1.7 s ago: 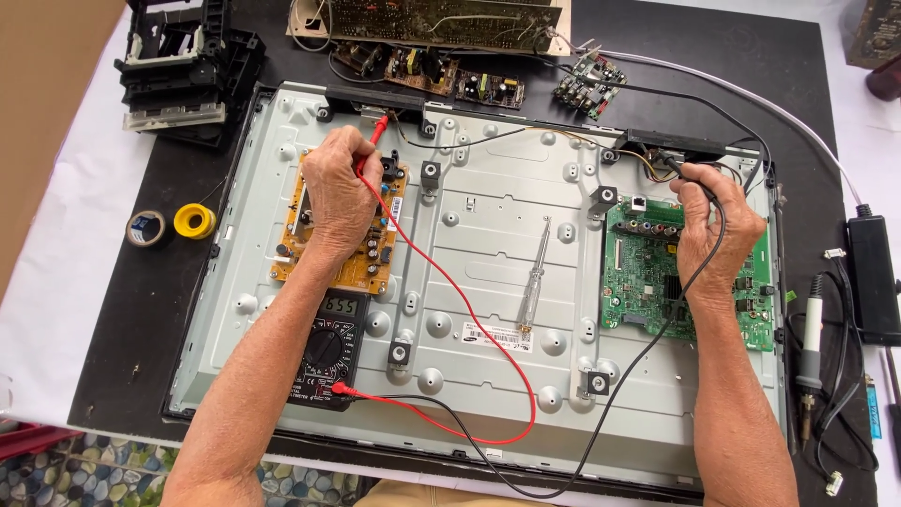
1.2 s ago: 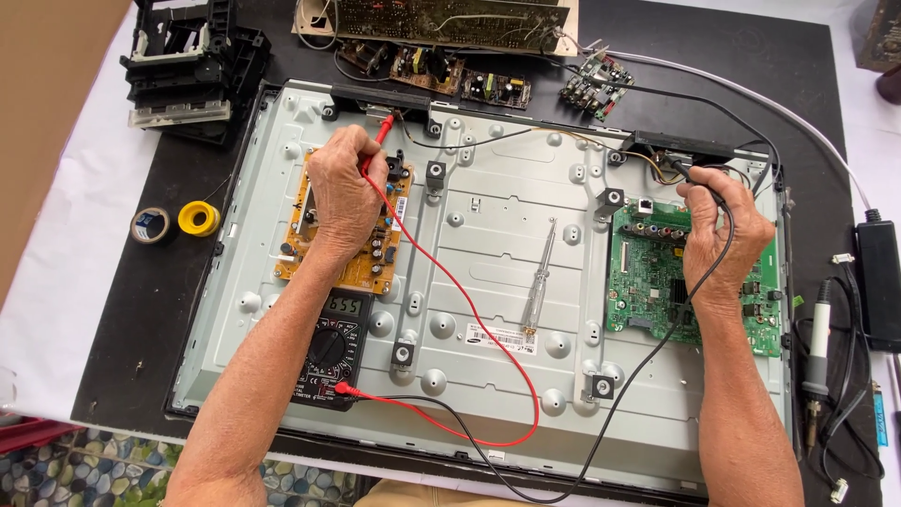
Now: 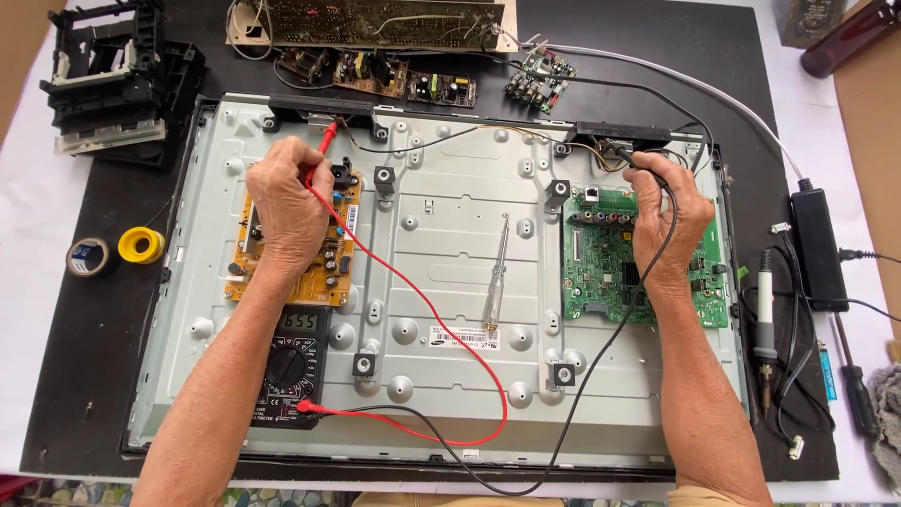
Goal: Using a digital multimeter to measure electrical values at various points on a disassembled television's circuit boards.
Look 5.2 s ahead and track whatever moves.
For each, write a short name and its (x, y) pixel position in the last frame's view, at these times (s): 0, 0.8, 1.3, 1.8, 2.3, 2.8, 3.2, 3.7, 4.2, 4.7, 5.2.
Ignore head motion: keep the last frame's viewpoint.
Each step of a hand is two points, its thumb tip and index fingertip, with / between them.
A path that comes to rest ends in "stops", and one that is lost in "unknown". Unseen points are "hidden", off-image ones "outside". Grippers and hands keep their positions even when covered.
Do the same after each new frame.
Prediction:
black multimeter probe: (638, 165) (635, 165) (668, 160) (644, 169) (645, 168) (642, 167) (641, 165) (642, 170) (644, 165) (640, 165) (632, 168)
right hand: (640, 165)/(636, 155) (641, 170)/(629, 161) (669, 182)/(670, 161) (648, 163)/(639, 154) (645, 161)/(641, 155) (647, 165)/(636, 160) (647, 167)/(637, 159) (641, 164)/(635, 157) (643, 163)/(636, 154) (642, 162)/(634, 153) (635, 169)/(627, 162)

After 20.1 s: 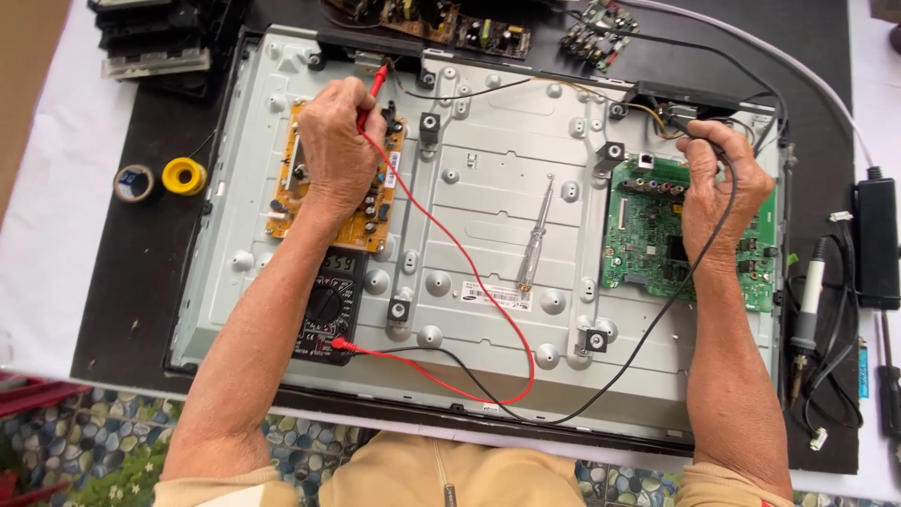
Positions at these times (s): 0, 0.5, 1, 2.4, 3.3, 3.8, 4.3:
right hand: (701, 137)/(689, 130) (703, 138)/(691, 132) (697, 139)/(689, 128) (698, 135)/(695, 126) (699, 137)/(692, 126) (698, 136)/(692, 125) (717, 136)/(707, 125)

